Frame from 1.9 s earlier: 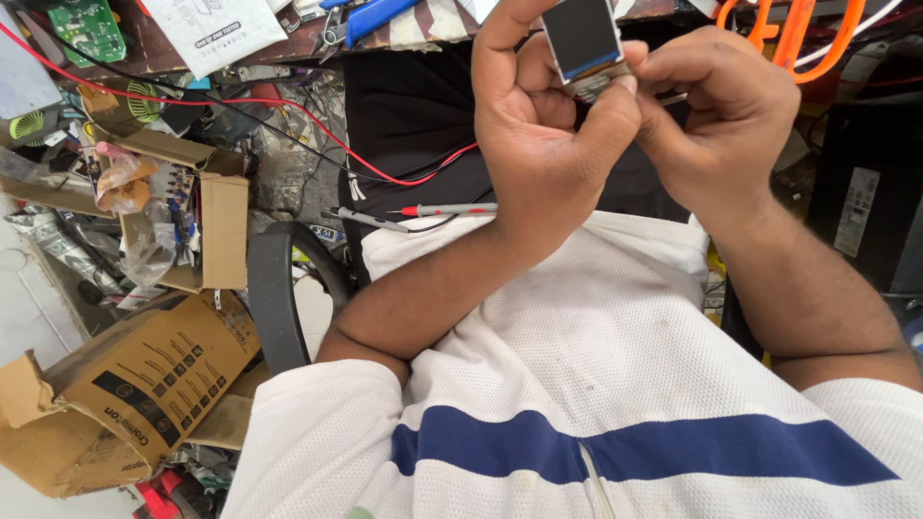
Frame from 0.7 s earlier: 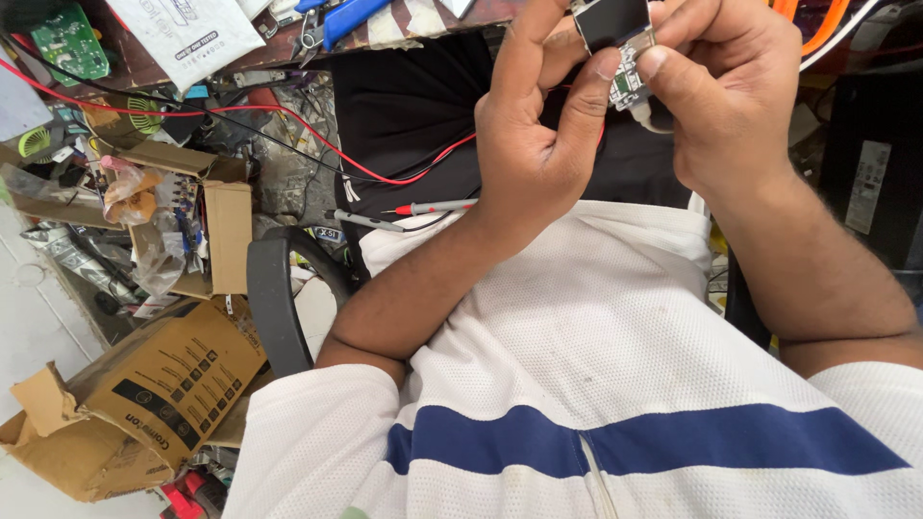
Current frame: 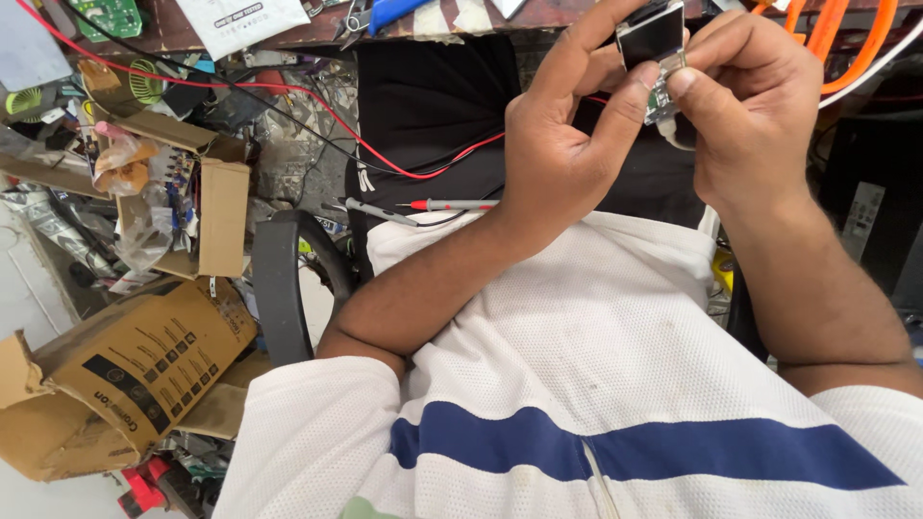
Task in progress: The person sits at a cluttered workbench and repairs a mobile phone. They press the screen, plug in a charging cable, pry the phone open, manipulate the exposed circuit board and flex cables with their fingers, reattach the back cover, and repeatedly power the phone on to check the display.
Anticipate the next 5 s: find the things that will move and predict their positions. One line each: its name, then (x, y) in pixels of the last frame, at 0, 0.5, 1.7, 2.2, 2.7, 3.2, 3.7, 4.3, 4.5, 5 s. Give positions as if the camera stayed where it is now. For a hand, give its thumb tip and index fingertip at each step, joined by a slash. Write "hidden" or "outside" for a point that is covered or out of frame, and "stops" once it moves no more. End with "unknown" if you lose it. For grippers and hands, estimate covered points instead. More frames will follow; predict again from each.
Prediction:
phone circuit board with screen: (658, 61) (641, 66) (616, 62) (629, 62) (635, 64) (642, 140) (643, 138) (666, 235) (679, 269) (676, 263)
gray phone battery: (508, 4) (508, 4) (508, 4) (508, 4) (508, 4) outside outside (832, 48) (757, 167) (732, 179)
white charging cable: (851, 87) (843, 95) (824, 88) (828, 94) (883, 53) (871, 58) (910, 30) (723, 88) (799, 67) (822, 78)
left hand: (649, 79)/(633, 13) (642, 86)/(621, 9) (619, 71)/outside (631, 75)/outside (632, 79)/(612, 15) (638, 135)/(638, 122) (630, 139)/(636, 130) (635, 254)/(649, 274) (644, 283)/(668, 334) (656, 278)/(641, 291)
right hand: (675, 74)/(688, 70) (658, 80)/(672, 88) (635, 75)/(640, 76) (647, 77)/(656, 75) (674, 48)/(658, 46) (506, 7)/outside outside (764, 89)/(835, 5) (757, 163)/(772, 140) (701, 185)/(729, 153)

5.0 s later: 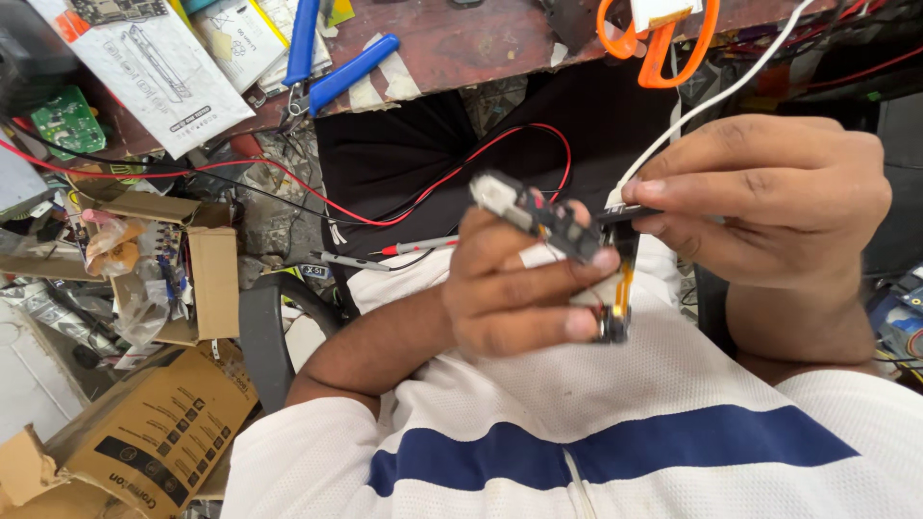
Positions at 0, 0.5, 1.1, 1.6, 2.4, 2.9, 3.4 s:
phone circuit board with screen: (617, 281) (618, 258) (591, 182) (575, 124) (590, 52) (633, 33) (631, 34)
gray phone battery: (629, 213) (611, 201) (578, 144) (552, 114) hidden hidden hidden
white charging cable: (707, 104) (754, 76) (760, 64) (780, 45) (783, 50) (794, 29) (780, 37)
left hand: (606, 295)/(586, 314) (612, 244)/(595, 253) (583, 179)/(556, 173) (573, 134)/(528, 117) (583, 40)/(557, 36) (605, 59)/(596, 22) (623, 78)/(594, 39)
right hand: (634, 202)/(648, 174) (629, 194)/(631, 157) (598, 171)/(609, 82) (586, 138)/(583, 34) (600, 102)/(615, 51) (640, 96)/(649, 38) (649, 94)/(646, 26)

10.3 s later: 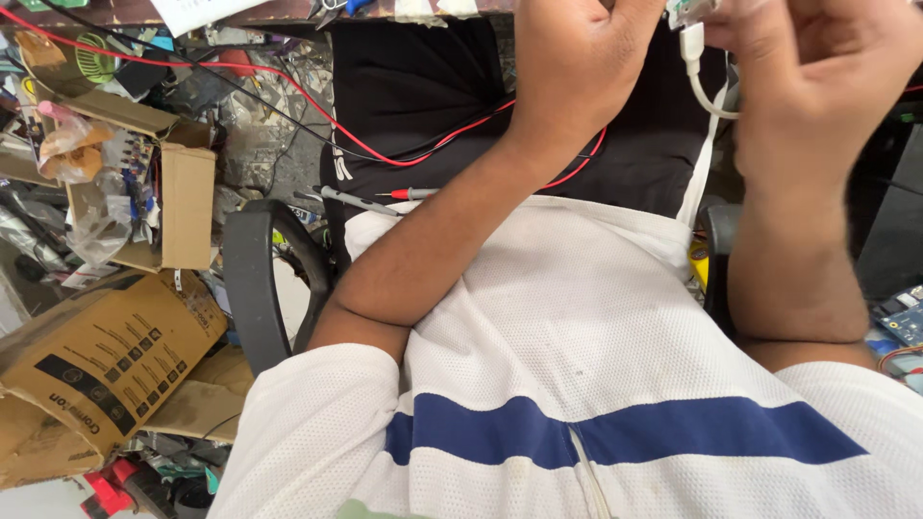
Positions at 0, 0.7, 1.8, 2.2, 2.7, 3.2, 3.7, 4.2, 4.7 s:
phone circuit board with screen: (689, 9) (709, 21) (699, 15) (688, 23) (696, 27) (692, 42) (696, 46) (693, 48) (682, 46)
white charging cable: (710, 107) (709, 146) (714, 155) (709, 161) (707, 167) (697, 170) (699, 170) (698, 172) (690, 171)
left hand: outside/(620, 43) (706, 40)/(682, 17) (679, 99)/outside (668, 108)/outside (673, 112)/outside (669, 119)/outside (672, 122)/outside (665, 123)/outside (663, 120)/outside
right hand: outside outside/(736, 11) (724, 17)/(708, 3) (703, 32)/(696, 16) (734, 41)/(708, 13) (722, 51)/(714, 42) (724, 63)/(715, 54) (723, 58)/(712, 53) (707, 55)/(704, 52)

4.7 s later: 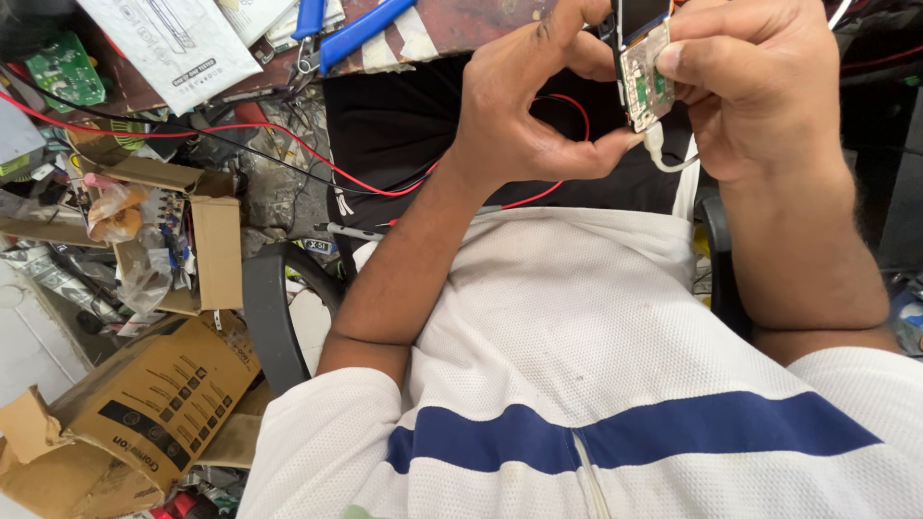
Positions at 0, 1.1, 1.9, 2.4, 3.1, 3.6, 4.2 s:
phone circuit board with screen: (643, 52) (622, 49) stops
white charging cable: (671, 169) (657, 163) stops
left hand: (636, 123)/outside (616, 122)/(588, 10) stops
right hand: (674, 54)/(671, 52) (651, 67)/(642, 57) (644, 62)/(634, 49) (640, 61)/(633, 47) (643, 64)/(632, 48) (640, 63)/(633, 49) (648, 60)/(641, 49)

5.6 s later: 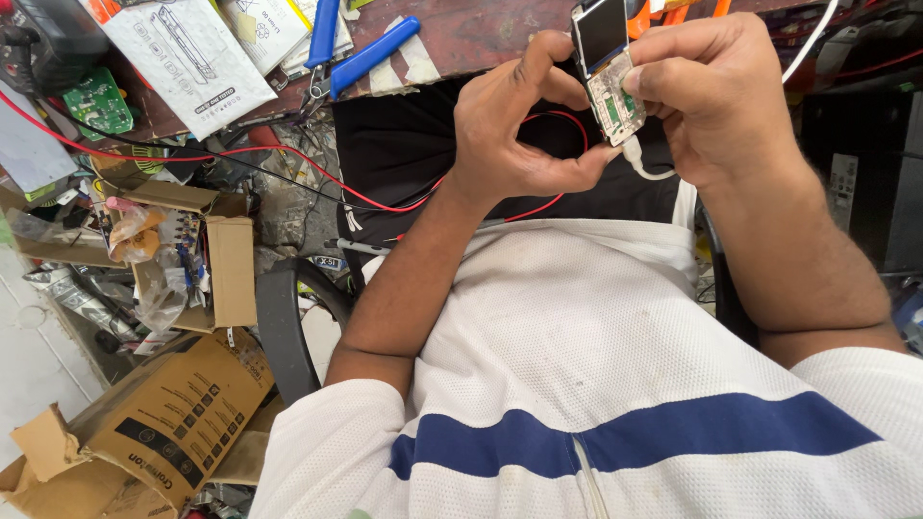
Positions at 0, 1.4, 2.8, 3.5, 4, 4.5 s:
phone circuit board with screen: (609, 69) (609, 73) (600, 71) (591, 73) (572, 53) (573, 42)
white charging cable: (655, 176) (657, 178) (650, 174) (644, 173) (806, 45) (783, 69)
left hand: (611, 138)/(572, 33) (614, 139)/(577, 35) (608, 103)/(606, 91) (601, 100)/(605, 90) (581, 83)/(569, 98) (583, 77)/(580, 81)
right hand: (636, 79)/(626, 66) (638, 86)/(628, 74) (631, 81)/(618, 65) (623, 86)/(610, 77) (585, 145)/(609, 45) (580, 116)/(609, 39)

